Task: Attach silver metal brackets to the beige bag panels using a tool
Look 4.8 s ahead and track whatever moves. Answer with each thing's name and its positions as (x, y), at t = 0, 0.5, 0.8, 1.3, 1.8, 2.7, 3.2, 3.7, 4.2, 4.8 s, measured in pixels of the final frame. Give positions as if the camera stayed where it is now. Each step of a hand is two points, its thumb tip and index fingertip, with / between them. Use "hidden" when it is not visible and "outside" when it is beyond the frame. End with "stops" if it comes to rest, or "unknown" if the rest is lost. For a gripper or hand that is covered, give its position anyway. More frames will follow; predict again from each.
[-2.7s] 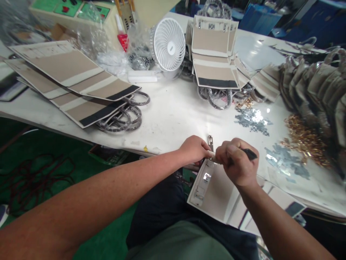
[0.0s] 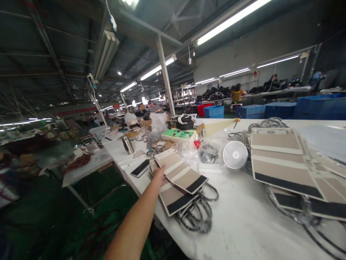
beige bag panel with burgundy outer side: (180, 171) (166, 196) hidden hidden hidden outside outside outside outside outside
left hand: (167, 163)/(168, 165) (149, 153)/(152, 147) unknown

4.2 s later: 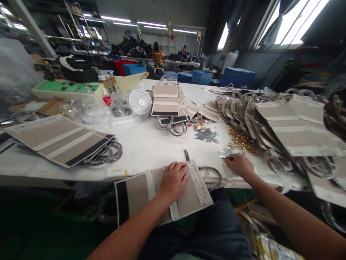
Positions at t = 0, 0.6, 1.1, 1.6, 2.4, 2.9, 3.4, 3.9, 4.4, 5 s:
hand tool with dark handle: hidden hidden hidden hidden hidden hidden hidden hidden (209, 161) (219, 158)
narrow silver metal bracket: (223, 157) (214, 155) (188, 165) (189, 166) stops
square silver metal bracket: hidden hidden hidden hidden hidden hidden hidden (199, 137) (199, 167) (208, 161)
left hand: (187, 176)/(189, 167) (187, 177)/(189, 168) (188, 177)/(188, 167) (188, 177)/(187, 166) (190, 168)/(189, 167) stops
right hand: (225, 159)/(225, 160) (215, 157)/(216, 160) (191, 167)/(191, 167) (192, 166)/(192, 166) (192, 164)/(193, 165) (232, 153)/(232, 152) (212, 142)/(211, 140) (201, 138)/(201, 138) (200, 166)/(201, 167) (208, 161)/(210, 163)

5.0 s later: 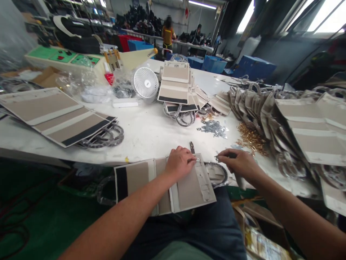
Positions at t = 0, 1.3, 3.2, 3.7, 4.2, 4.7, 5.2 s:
beige bag panel with burgundy outer side: (164, 186) (164, 185) (172, 189) (171, 192) (173, 187) stops
hand tool with dark handle: (231, 155) (210, 174) (201, 146) (203, 148) (211, 147) (211, 152) (223, 168)
square silver metal bracket: (217, 157) (201, 177) (201, 174) stops
left hand: (194, 162)/(196, 161) (196, 162)/(197, 161) (194, 158)/(186, 158) (192, 157)/(188, 159) (193, 157)/(188, 158) (208, 215)/(206, 182) (201, 210)/(207, 183)
right hand: (217, 157)/(219, 160) (202, 175)/(201, 177) (189, 142)/(197, 155) (200, 137)/(205, 150) (205, 137)/(209, 148) (206, 142)/(210, 153) (223, 155)/(226, 166)

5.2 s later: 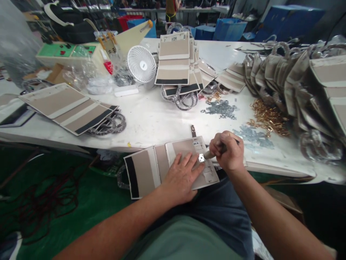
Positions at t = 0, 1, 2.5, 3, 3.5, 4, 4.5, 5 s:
beige bag panel with burgundy outer side: (169, 168) (169, 166) (167, 169) (168, 198) hidden (204, 199) (204, 180) (199, 174)
right hand: (220, 135)/(223, 147) (227, 132)/(226, 141) unknown

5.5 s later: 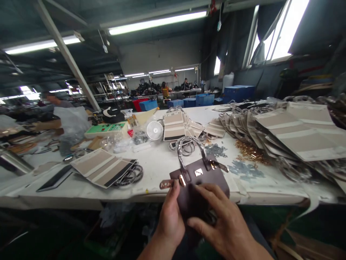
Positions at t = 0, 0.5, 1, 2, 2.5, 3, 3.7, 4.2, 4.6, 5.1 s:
beige bag panel with burgundy outer side: (199, 191) (200, 199) (237, 206) (222, 197) (219, 192) (228, 197) (227, 194) (225, 196) (223, 196) (229, 198)
hand tool with dark handle: hidden hidden hidden (207, 171) (203, 170) (216, 165) (206, 180) (196, 178) (195, 181) (215, 175)
narrow silver metal bracket: hidden hidden (178, 164) (193, 210) (196, 210) (198, 211) stops
square silver metal bracket: hidden hidden (203, 156) (195, 193) (193, 193) (198, 195) stops
left hand: (177, 181)/(187, 173) (197, 240)/(190, 181) (163, 189)/(140, 159) (193, 193)/(195, 192) (191, 194)/(196, 195) (198, 194)/(198, 198) stops
right hand: (194, 219)/(196, 189) (201, 227)/(197, 188) (250, 163)/(245, 140) (205, 175)/(198, 172) (200, 178)/(194, 175) (208, 159)/(207, 162) (213, 167)/(212, 175) (191, 171)/(197, 181) (193, 173)/(199, 184) (204, 177)/(206, 181)

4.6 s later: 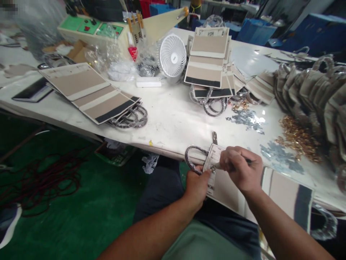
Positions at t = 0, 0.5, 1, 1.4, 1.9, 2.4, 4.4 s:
beige bag panel with burgundy outer side: (257, 189) (262, 192) (269, 196) (259, 192) (257, 189) (253, 191) (223, 183)
hand tool with dark handle: (231, 164) (256, 158) (228, 156) hidden hidden hidden hidden
narrow silver metal bracket: (211, 186) (211, 187) (212, 186) (205, 183) (205, 183) (203, 185) (204, 191)
square silver metal bracket: (212, 168) (215, 169) (218, 169) (215, 169) (213, 169) (211, 169) (210, 175)
narrow silver metal bracket: hidden hidden hidden hidden hidden (252, 148) (214, 155)
left hand: (215, 167)/(213, 170) (217, 171)/(213, 172) (211, 170)/(209, 149) (211, 167)/(219, 151) (210, 166)/(219, 150) (209, 161)/(215, 151) (219, 158)/(212, 158)
right hand: (232, 151)/(236, 169) (236, 154)/(234, 159) (225, 154)/(221, 153) (223, 156)/(221, 158) (220, 156)/(218, 158) (254, 149)/(252, 152) unknown

